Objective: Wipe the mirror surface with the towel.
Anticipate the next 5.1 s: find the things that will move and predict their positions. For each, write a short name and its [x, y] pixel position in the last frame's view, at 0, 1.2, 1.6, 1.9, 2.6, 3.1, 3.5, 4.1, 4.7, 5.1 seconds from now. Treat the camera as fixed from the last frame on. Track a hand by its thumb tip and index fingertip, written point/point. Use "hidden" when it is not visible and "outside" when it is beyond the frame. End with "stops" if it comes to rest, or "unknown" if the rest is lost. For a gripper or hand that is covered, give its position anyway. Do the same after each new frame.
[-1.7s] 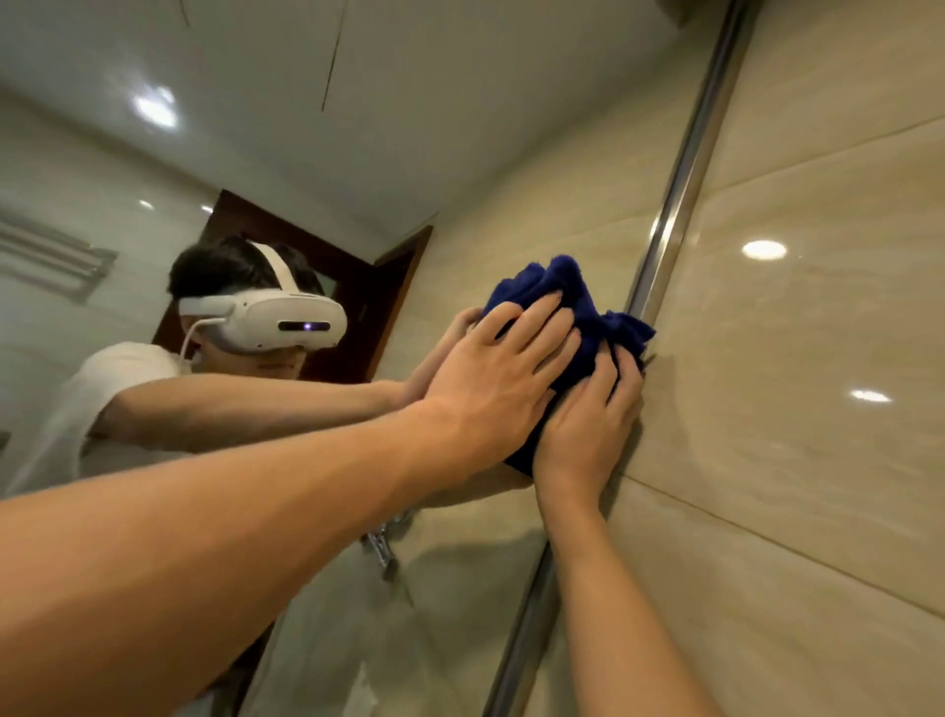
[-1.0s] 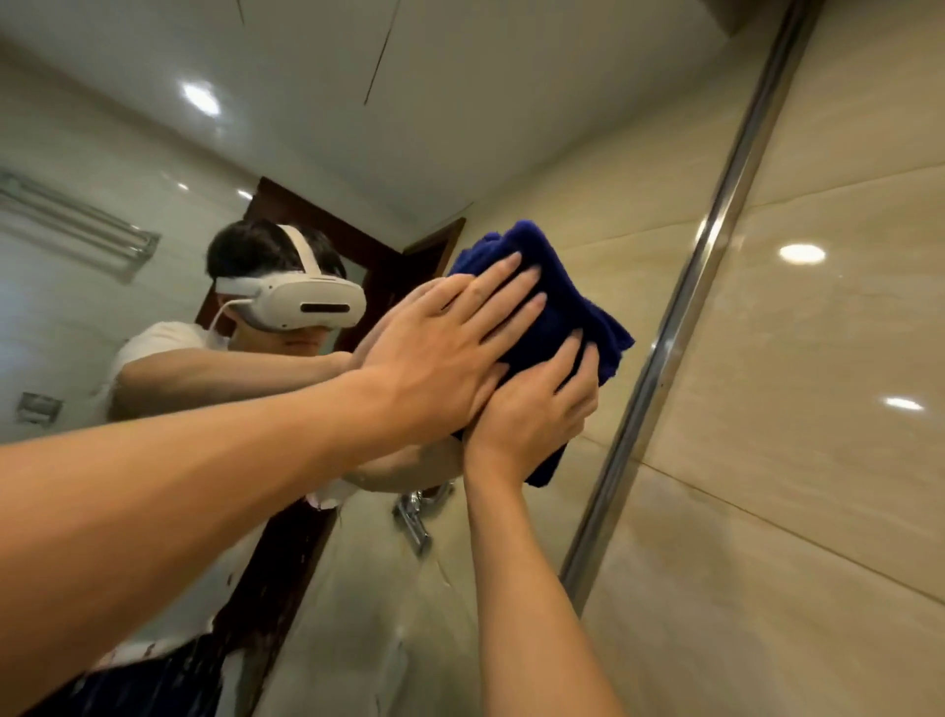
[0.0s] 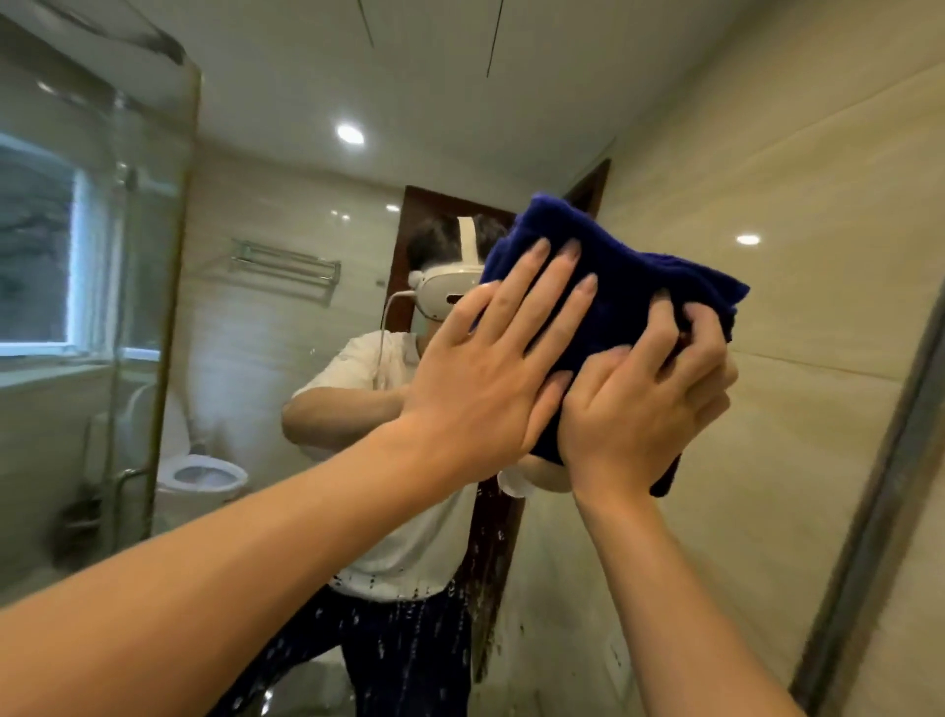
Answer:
dark blue towel: [608, 328] [290, 156] [135, 250] [18, 37] outside outside outside outside outside outside
left hand: [568, 365]/[576, 270] [245, 192]/[224, 71] [88, 299]/[69, 188] outside outside outside outside outside outside outside
right hand: [630, 349]/[664, 304] [328, 166]/[357, 116] [172, 270]/[187, 214] [50, 41]/outside outside outside outside outside outside outside/[44, 188]

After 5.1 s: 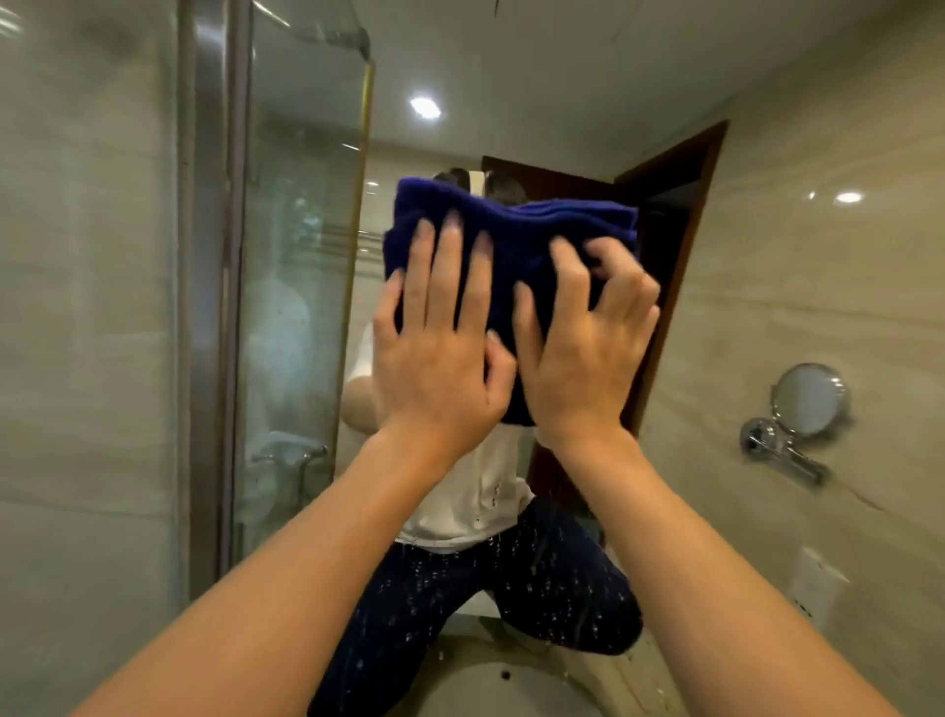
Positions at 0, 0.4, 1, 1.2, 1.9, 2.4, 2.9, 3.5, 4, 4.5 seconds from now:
dark blue towel: [509, 293] [535, 412] [642, 312] [668, 404] [790, 378] [902, 292] [886, 472] outside outside outside
left hand: [489, 332]/[466, 235] [514, 442]/[503, 360] [620, 346]/[615, 251] [643, 434]/[638, 350] [758, 409]/[765, 326] [872, 325]/[887, 232] [857, 496]/[868, 418] outside outside outside
right hand: [534, 280]/[564, 243] [556, 400]/[587, 364] [674, 302]/[701, 266] [695, 391]/[728, 358] [813, 365]/[846, 335] [926, 282]/outside [906, 457]/[943, 428] outside unknown

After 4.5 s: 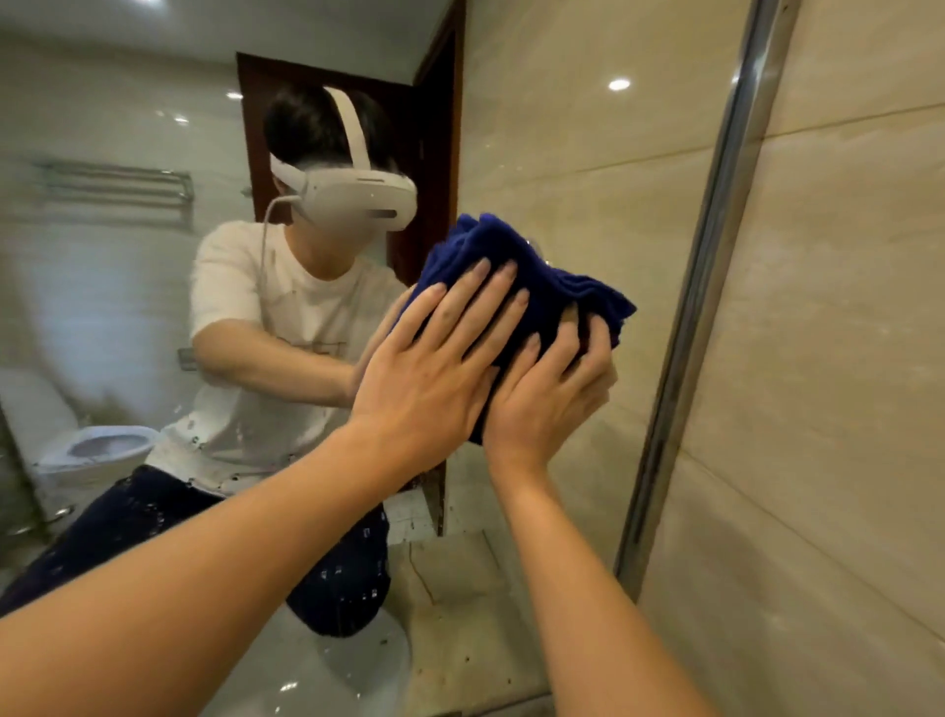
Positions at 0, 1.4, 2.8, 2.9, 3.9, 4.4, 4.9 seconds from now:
dark blue towel: [520, 325] outside outside outside outside outside [52, 451]
left hand: [490, 355]/[504, 282] outside outside outside outside outside [61, 485]/outside
right hand: [547, 332]/[583, 308] outside outside outside outside outside/[12, 193] [105, 435]/[120, 382]

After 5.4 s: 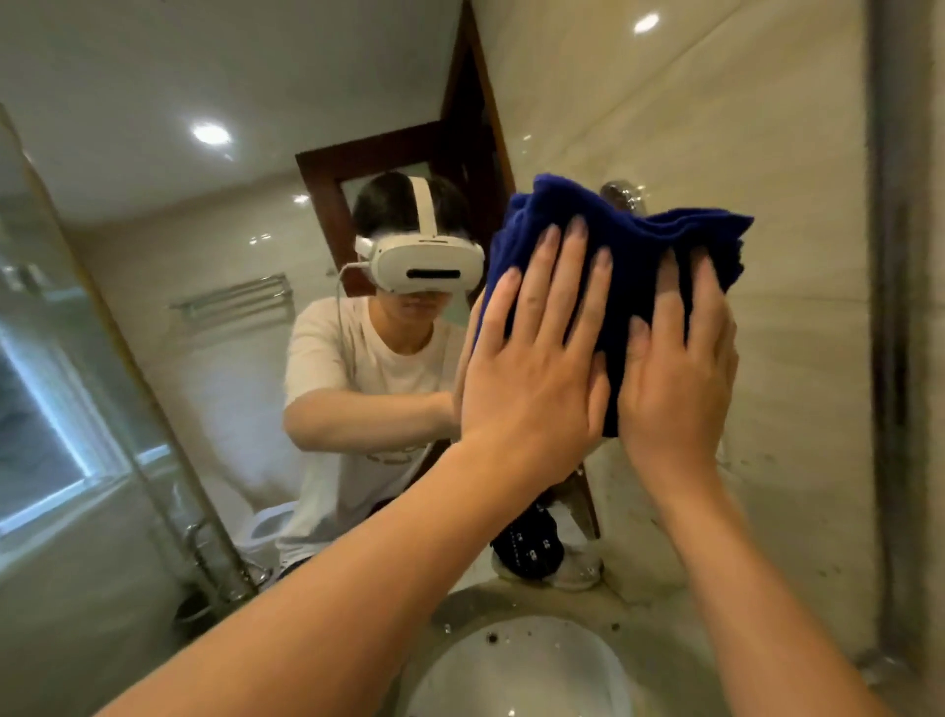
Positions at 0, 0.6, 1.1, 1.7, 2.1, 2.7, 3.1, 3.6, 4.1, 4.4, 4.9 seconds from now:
dark blue towel: [617, 303] [391, 402] [801, 233] [727, 252] [870, 235] [525, 418] [850, 310] [723, 369] [555, 398] [501, 422] [248, 541]
left hand: [599, 343]/[586, 241] [405, 431]/[325, 346] [800, 271]/[811, 162] [715, 295]/[706, 182] [853, 283]/[886, 188] [512, 457]/[496, 351] [844, 347]/[886, 258] [687, 405]/[704, 325] [554, 439]/[517, 358] [492, 465]/[445, 396] [270, 578]/[184, 513]
right hand: [645, 315]/[681, 256] [443, 413]/[438, 340] [790, 284]/[851, 232] [724, 299]/[773, 213] [807, 306]/[880, 273] [535, 452]/[571, 384] [806, 368]/[872, 329] [685, 419]/[770, 371] [570, 436]/[608, 369] [526, 451]/[556, 396] [288, 565]/[292, 491]

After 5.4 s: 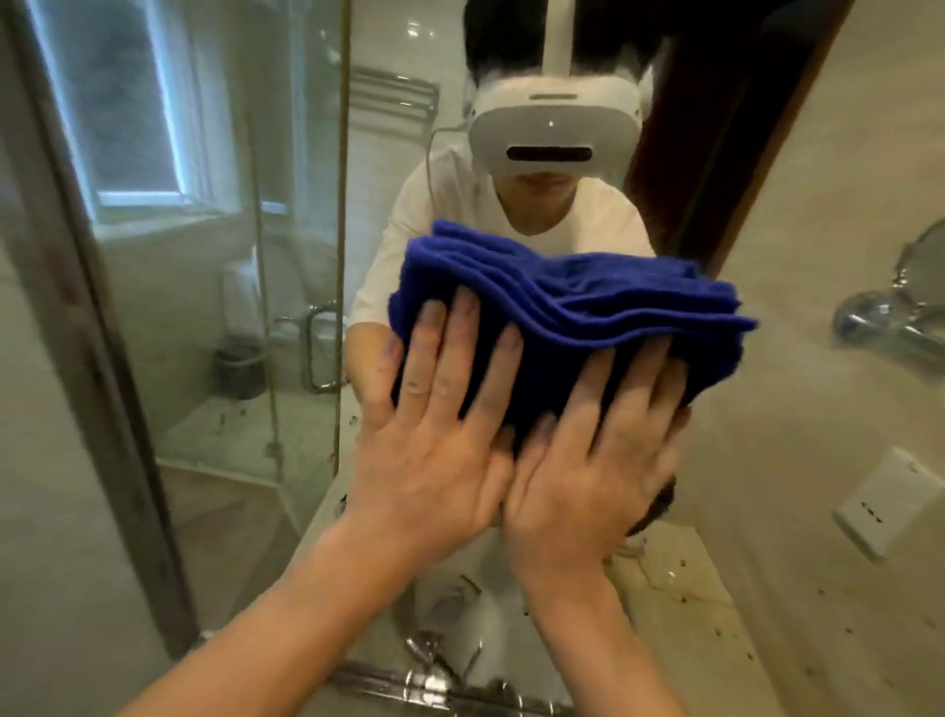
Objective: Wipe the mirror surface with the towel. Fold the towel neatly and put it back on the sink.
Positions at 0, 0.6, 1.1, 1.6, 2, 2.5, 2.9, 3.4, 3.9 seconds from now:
dark blue towel: [552, 362] [207, 384] [535, 425] [508, 414] [676, 463] outside outside outside outside
left hand: [518, 411]/[501, 309] [224, 430]/[148, 350] [493, 469]/[493, 370] [501, 464]/[469, 374] [658, 494]/[660, 417] outside outside outside outside
right hand: [564, 402]/[620, 344] [241, 424]/[259, 355] [556, 467]/[612, 407] [540, 468]/[580, 408] [723, 505]/[758, 444] outside outside outside outside

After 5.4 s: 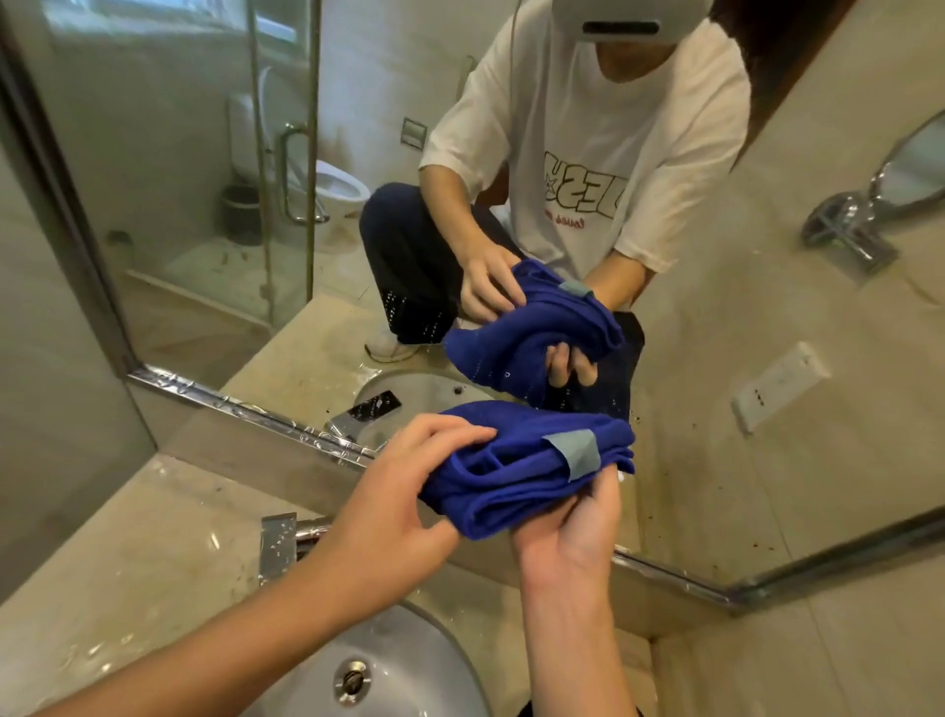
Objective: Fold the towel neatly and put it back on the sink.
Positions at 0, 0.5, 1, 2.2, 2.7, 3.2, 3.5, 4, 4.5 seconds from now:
dark blue towel: [524, 466] [517, 482] [510, 499] [895, 466] outside outside outside [928, 220] [759, 262]

